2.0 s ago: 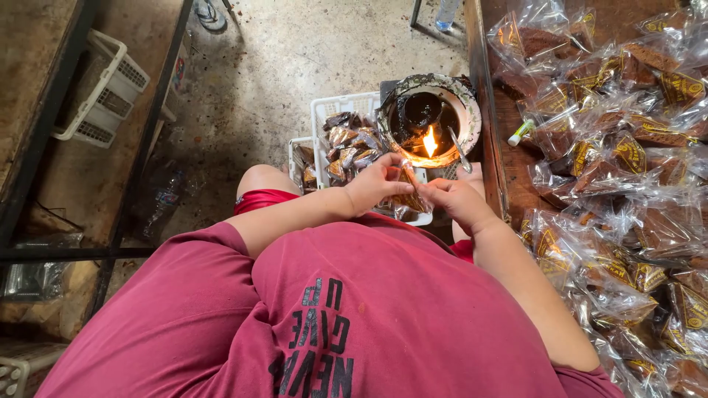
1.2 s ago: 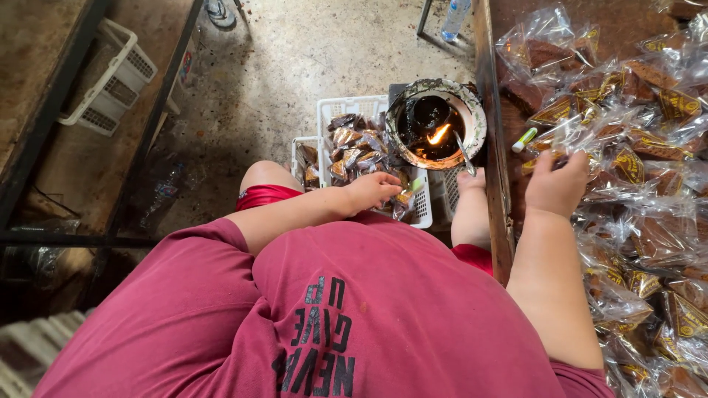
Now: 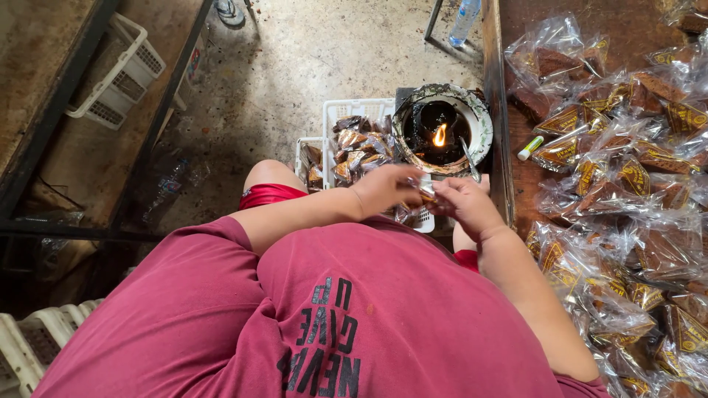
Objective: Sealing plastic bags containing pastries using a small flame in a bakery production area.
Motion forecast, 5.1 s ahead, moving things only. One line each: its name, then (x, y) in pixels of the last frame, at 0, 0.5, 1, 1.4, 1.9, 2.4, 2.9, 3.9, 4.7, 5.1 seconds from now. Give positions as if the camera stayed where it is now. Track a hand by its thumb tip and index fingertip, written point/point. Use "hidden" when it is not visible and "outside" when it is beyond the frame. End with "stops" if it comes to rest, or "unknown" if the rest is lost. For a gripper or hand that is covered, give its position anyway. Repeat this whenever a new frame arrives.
triangular pastry in clear bag: (418, 190) (424, 189) (419, 182) (427, 188) (401, 204) (401, 204) hidden hidden hidden hidden
triangular pastry in clear bag: (608, 193) (608, 193) (608, 193) (608, 193) (608, 193) (663, 185) (405, 187) (420, 197) (425, 197) (409, 198)
left hand: (421, 203)/(425, 179) (438, 194)/(437, 197) (430, 174)/(433, 188) (421, 196)/(419, 170) (413, 196)/(401, 186) (404, 189)/(407, 186) (415, 203)/(416, 158) (424, 218)/(420, 193) (425, 208)/(429, 197) (416, 197)/(416, 176)
right hand: (432, 185)/(435, 193) (437, 174)/(439, 172) (471, 160)/(464, 163) (443, 173)/(443, 181) (485, 161)/(482, 163) (650, 197)/(704, 182) (417, 211)/(425, 185) (456, 172)/(454, 178) (442, 172)/(441, 174) (433, 182)/(441, 188)

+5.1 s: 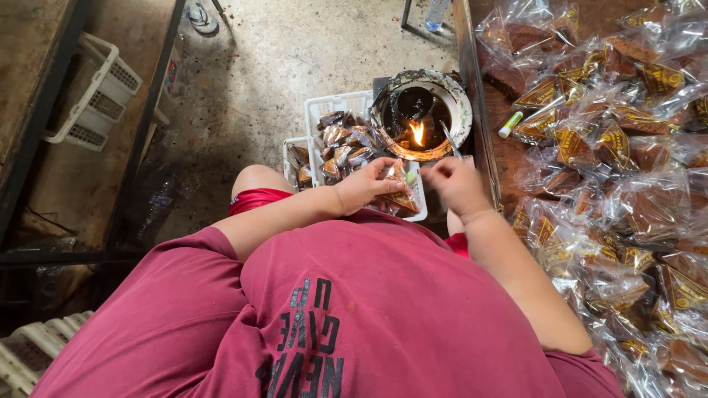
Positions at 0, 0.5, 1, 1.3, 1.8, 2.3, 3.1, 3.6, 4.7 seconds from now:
triangular pastry in clear bag: (574, 148) (569, 144) (400, 185) (404, 188) (410, 183) (406, 169) (392, 195) (391, 195) hidden
triangular pastry in clear bag: (554, 180) (554, 180) (554, 180) (554, 180) (554, 180) (554, 180) (554, 180) (536, 152) (394, 193)
left hand: (405, 187)/(403, 165) (387, 174)/(389, 169) (402, 184)/(405, 172) (403, 189)/(403, 167) (417, 204)/(414, 180) (418, 168)/(415, 174) (400, 190)/(393, 172) (392, 182)/(391, 174) (401, 169)/(418, 173)
right hand: (420, 170)/(429, 175) (545, 153)/(542, 155) (448, 161)/(445, 162) (437, 161)/(431, 147) (422, 171)/(426, 181) (463, 147)/(461, 152) (457, 154)/(459, 157) (520, 156)/(541, 151) (399, 192)/(401, 188)

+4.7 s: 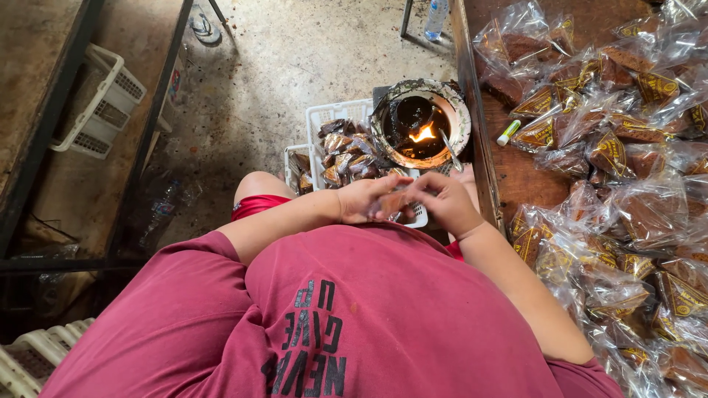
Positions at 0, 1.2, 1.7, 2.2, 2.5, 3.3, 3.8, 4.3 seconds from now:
triangular pastry in clear bag: (394, 200) (387, 160) (394, 162) (407, 192) (407, 195) (408, 175) (413, 189) (389, 193)
left hand: (401, 177)/(417, 180) (392, 164)/(386, 154) (395, 170)/(387, 157) (396, 176)/(390, 178) (398, 178)/(394, 178) (417, 180)/(414, 181) (413, 204)/(412, 191) (385, 184)/(387, 181)
right hand: (399, 199)/(401, 195) (419, 175)/(420, 170) (429, 174)/(428, 183) (436, 168)/(438, 155) (439, 168)/(435, 149) (461, 155)/(460, 158) (428, 167)/(425, 175) (459, 158)/(462, 160)

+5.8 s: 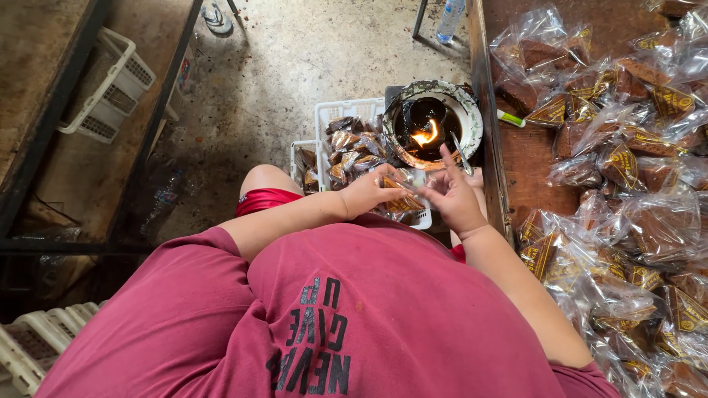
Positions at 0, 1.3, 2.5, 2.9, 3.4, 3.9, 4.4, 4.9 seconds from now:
triangular pastry in clear bag: (400, 195) (415, 181) (381, 182) hidden hidden hidden hidden hidden
triangular pastry in clear bag: (576, 174) (576, 174) (576, 174) (575, 151) (401, 179) (404, 189) (400, 185) (410, 200)
left hand: (407, 198)/(402, 183) (416, 182)/(413, 191) (379, 177)/(365, 157) (395, 184)/(397, 179) (415, 193)/(416, 176) (402, 190)/(406, 174) (392, 171)/(391, 168) (413, 221)/(415, 196)
right hand: (421, 192)/(447, 146) (483, 160)/(475, 159) (532, 165)/(534, 168) (578, 161)/(582, 155) (432, 186)/(432, 178) (427, 185)/(466, 141) (423, 180)/(428, 187) (417, 189)/(414, 181)

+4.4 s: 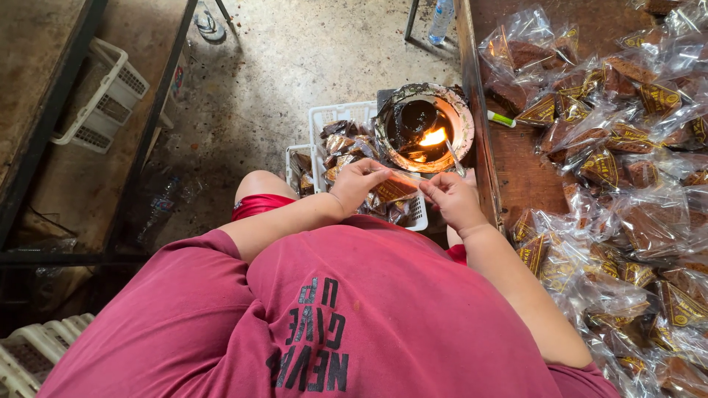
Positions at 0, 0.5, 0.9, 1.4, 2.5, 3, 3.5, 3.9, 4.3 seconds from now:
triangular pastry in clear bag: (396, 187) (406, 202) (403, 185) (406, 185) hidden hidden hidden hidden hidden
triangular pastry in clear bag: (583, 201) (583, 201) (583, 201) (583, 201) (569, 184) (400, 197) (397, 198) (398, 197) (402, 206)
left hand: (387, 174)/(386, 170) (410, 222)/(411, 197) (411, 187)/(413, 192) (414, 185)/(412, 196) (383, 186)/(385, 181) (401, 202)/(402, 183) (396, 194)/(398, 172) (393, 182)/(390, 182) (406, 230)/(411, 193)
right hand: (418, 181)/(424, 189) (413, 190)/(409, 183) (474, 160)/(465, 157) (439, 168)/(428, 168) (555, 194)/(568, 181) (409, 206)/(417, 189) (441, 175)/(449, 156) (414, 193)/(418, 177) (418, 184)/(422, 197)

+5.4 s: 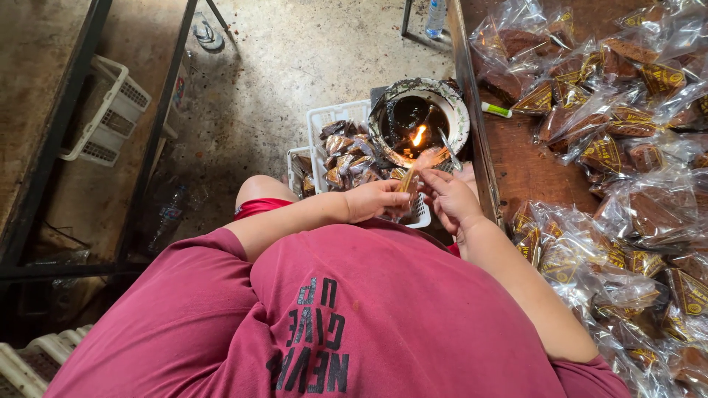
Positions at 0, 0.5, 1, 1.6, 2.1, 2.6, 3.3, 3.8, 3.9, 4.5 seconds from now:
triangular pastry in clear bag: (407, 188) (395, 190) (353, 183) (397, 203) (407, 192) (395, 176) (378, 202) hidden hidden hidden
left hand: (414, 197)/(413, 195) (398, 193)/(392, 169) (355, 181)/(345, 174) (403, 228)/(407, 188) (408, 210)/(406, 201) (403, 167)/(406, 184) (381, 193)/(379, 181) (326, 182)/(324, 170) (295, 201)/(296, 200) (297, 206)/(285, 193)
right hand: (425, 172)/(424, 173) (408, 200)/(419, 204) (430, 166)/(425, 164) (409, 186)/(412, 193) (453, 159)/(445, 165) (447, 158)/(444, 155) (412, 182)/(416, 194) (429, 196)/(425, 186) (471, 181)/(469, 159) (592, 148)/(590, 164)

